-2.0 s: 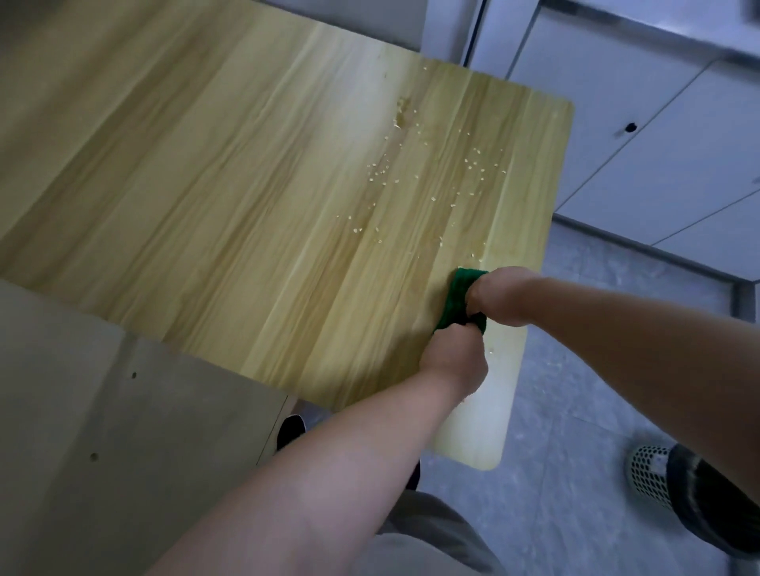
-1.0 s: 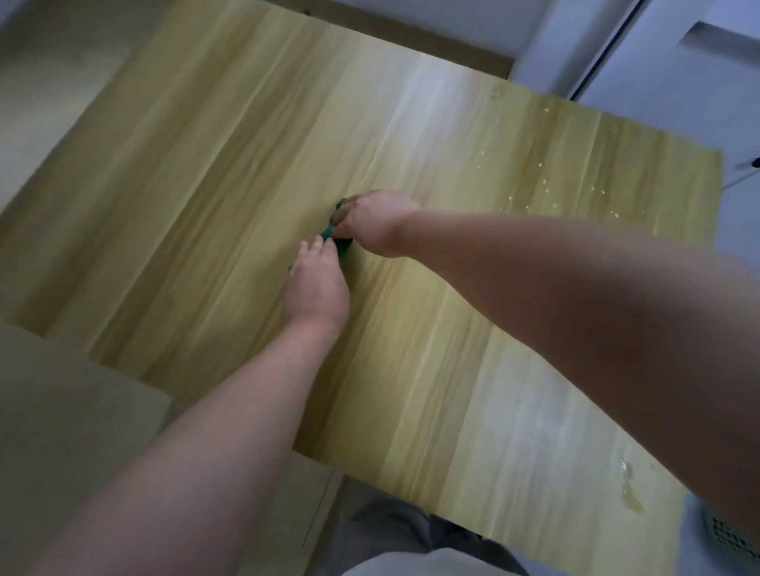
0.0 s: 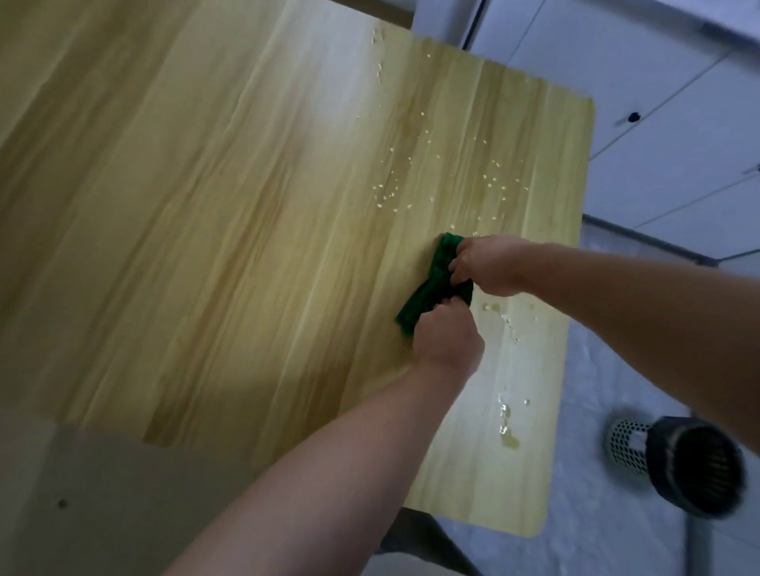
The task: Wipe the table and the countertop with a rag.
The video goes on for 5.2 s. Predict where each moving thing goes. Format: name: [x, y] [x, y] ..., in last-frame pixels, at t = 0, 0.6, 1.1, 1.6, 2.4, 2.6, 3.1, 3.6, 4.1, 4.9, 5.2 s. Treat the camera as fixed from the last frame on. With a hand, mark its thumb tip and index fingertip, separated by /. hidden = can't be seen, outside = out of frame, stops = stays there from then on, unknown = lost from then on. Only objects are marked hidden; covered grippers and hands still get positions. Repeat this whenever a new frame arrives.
green rag: [435, 287] [490, 285] [433, 260] [224, 136] [380, 182] [430, 196] [488, 210] [378, 133] [279, 83] [475, 150] [510, 165]
left hand: [454, 320]/[453, 305] [490, 317]/[493, 328] [427, 265]/[434, 283] [205, 162]/[225, 158] [384, 206]/[388, 215] [437, 219]/[440, 230] [496, 236]/[498, 249] [370, 126]/[377, 134] [281, 104]/[287, 103] [484, 167]/[489, 179] [523, 182]/[525, 196]
right hand: [478, 271]/[450, 282] [520, 281]/[497, 293] [458, 222]/[426, 237] [239, 124]/[226, 132] [406, 174]/[387, 188] [458, 189]/[435, 203] [521, 201]/[487, 216] [403, 88]/[367, 107] [306, 85]/[288, 92] [503, 140]/[475, 153] [540, 155]/[513, 171]

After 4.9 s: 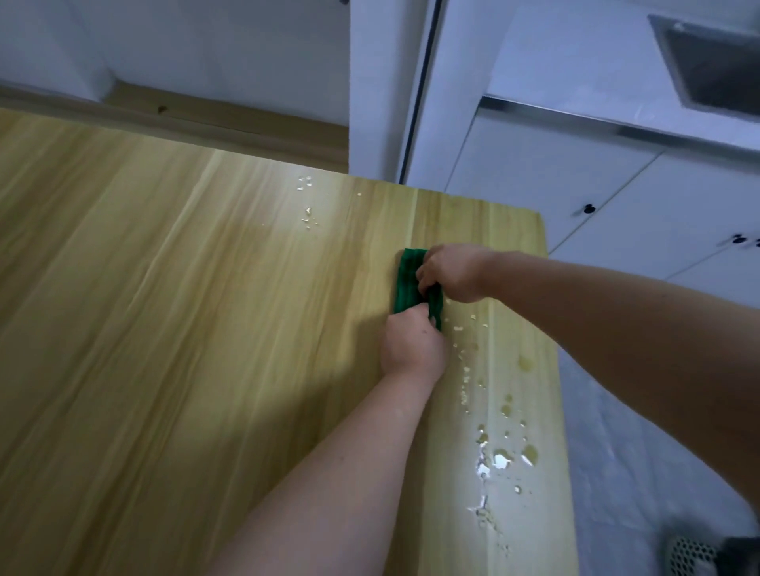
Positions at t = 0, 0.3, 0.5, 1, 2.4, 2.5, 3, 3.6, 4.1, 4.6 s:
green rag: [414, 293] [458, 306] [460, 305] [423, 318] [180, 176] [197, 191] [248, 183] [347, 198] [449, 223] [504, 243]
left hand: [425, 317]/[434, 329] [474, 331]/[480, 345] [469, 326]/[474, 337] [407, 332]/[423, 325] [173, 201]/[191, 187] [201, 209]/[208, 198] [250, 192]/[247, 183] [353, 210]/[350, 199] [456, 235]/[456, 224] [510, 264]/[511, 248]
right hand: [445, 278]/[420, 291] [489, 289]/[465, 304] [486, 287]/[464, 302] [457, 286]/[416, 296] [215, 165]/[186, 175] [229, 186]/[212, 194] [275, 166]/[253, 177] [376, 184]/[352, 193] [481, 211]/[453, 218] [539, 239]/[507, 244]

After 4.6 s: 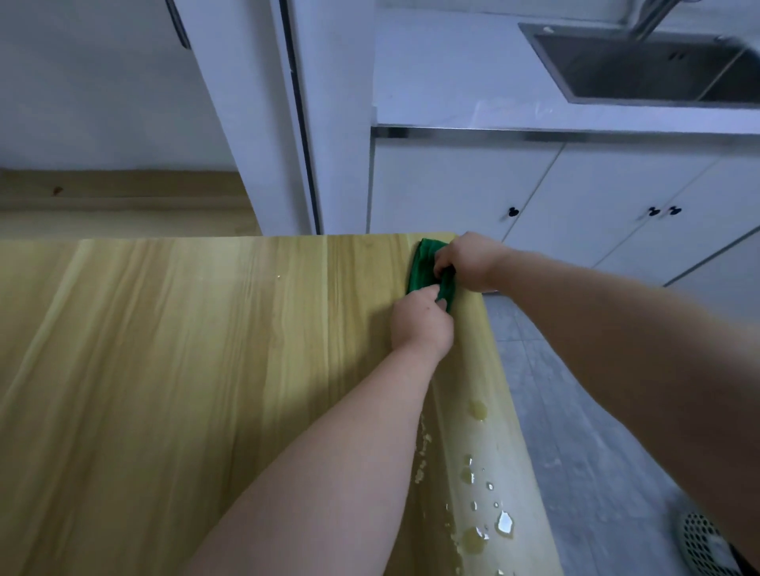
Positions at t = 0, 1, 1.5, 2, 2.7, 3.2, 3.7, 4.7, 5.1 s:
green rag: [429, 277] [53, 274] [152, 293] [303, 281] [393, 262] [414, 233] [432, 259] [449, 417] [472, 503]
left hand: [437, 301]/[435, 282] [38, 322]/[52, 279] [170, 315]/[179, 300] [319, 310]/[327, 296] [393, 278]/[403, 273] [391, 239]/[408, 234] [416, 268]/[423, 265] [432, 434]/[440, 409] [456, 529]/[463, 495]
right hand: [464, 264]/[434, 275] [88, 257]/[64, 269] [180, 272]/[190, 272] [345, 265]/[319, 265] [447, 253]/[404, 251] [448, 226]/[415, 223] [472, 267]/[453, 269] [504, 427]/[476, 418] [538, 526]/[499, 504]

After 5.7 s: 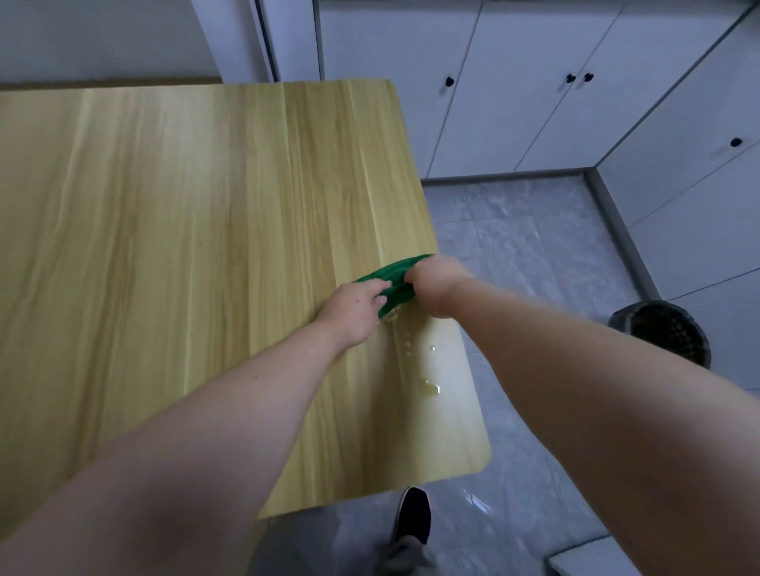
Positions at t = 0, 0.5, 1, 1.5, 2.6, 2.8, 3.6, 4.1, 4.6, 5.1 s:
green rag: [393, 283] [407, 353] [417, 396] [418, 403] [296, 460] [314, 454] [430, 415] [447, 401] [445, 407] [398, 392]
left hand: [379, 295]/[388, 282] [396, 371]/[401, 350] [401, 416]/[409, 392] [397, 405]/[414, 393] [274, 482]/[287, 468] [296, 476]/[309, 466] [436, 443]/[438, 432] [460, 428]/[456, 413] [461, 433]/[462, 420] [395, 414]/[386, 394]
right hand: [432, 288]/[420, 287] [448, 353]/[437, 355] [456, 403]/[442, 396] [462, 400]/[441, 390] [318, 418]/[303, 422] [336, 411]/[330, 418] [429, 382]/[427, 393] [437, 375]/[442, 384] [441, 371]/[444, 384] [407, 343]/[364, 357]

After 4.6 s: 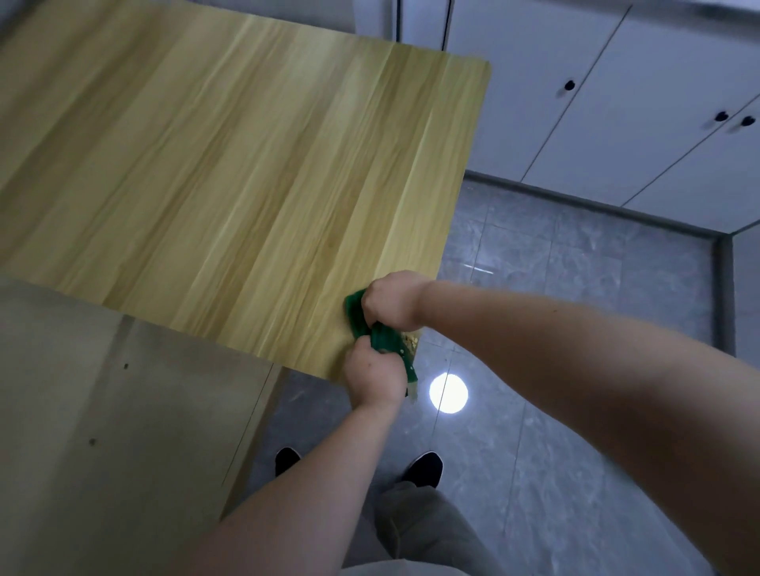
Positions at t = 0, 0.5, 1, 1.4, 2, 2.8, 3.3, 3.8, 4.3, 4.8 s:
green rag: [380, 336] [329, 286] [517, 215] [713, 348] [701, 427] [738, 401] [628, 350] [399, 302] [333, 279] [351, 307]
mesh trash bin with black liner: [591, 435] [591, 435] [591, 435] [591, 435] [591, 435] outside outside [536, 490] [506, 454] [496, 409]
left hand: [378, 357]/[386, 350] [313, 291]/[320, 283] [496, 207]/[501, 218] [699, 337]/[700, 349] [695, 416]/[705, 424] [733, 382]/[734, 395] [635, 311]/[637, 326] [384, 270]/[395, 274] [314, 296]/[330, 304] [338, 317]/[344, 301]
right hand: [393, 310]/[391, 322] [353, 254]/[319, 252] [592, 236]/[610, 212] [724, 457]/[713, 449] [676, 469]/[668, 468] [707, 462]/[699, 466] [657, 473]/[643, 465] [548, 453]/[544, 442] [516, 444]/[516, 438] [505, 435]/[502, 433]

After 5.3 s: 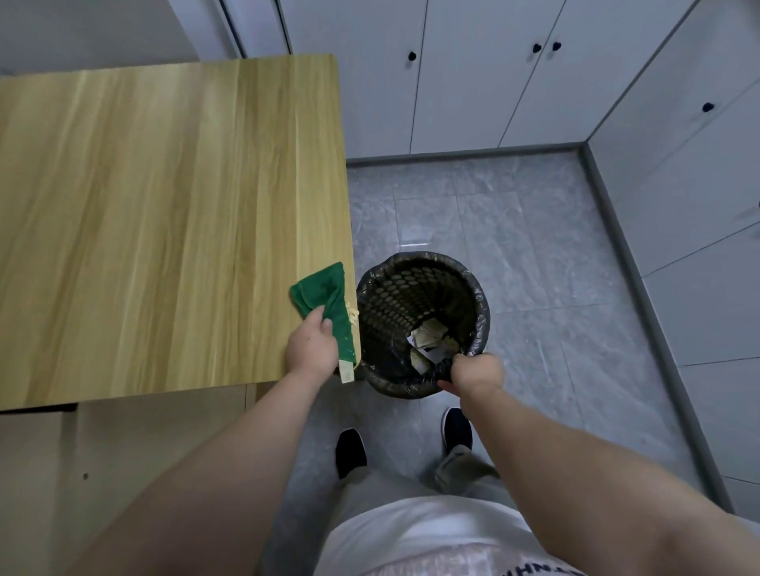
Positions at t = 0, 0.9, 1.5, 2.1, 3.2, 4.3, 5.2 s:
green rag: [327, 306] [450, 292] [482, 292] [515, 275] [586, 180] [507, 76] [446, 89]
mesh trash bin with black liner: [422, 324] [463, 326] [475, 317] [503, 294] [550, 232] [508, 116] [444, 125]
left hand: [323, 319]/[318, 304] [438, 290]/[442, 277] [471, 272]/[476, 266] [496, 257]/[510, 254] [544, 179]/[559, 164] [491, 55]/[500, 50] [429, 78]/[432, 76]
right hand: [453, 363]/[458, 362] [497, 374]/[494, 373] [512, 364]/[506, 362] [533, 341]/[528, 340] [579, 270]/[572, 268] [538, 142]/[536, 144] [474, 129]/[475, 134]

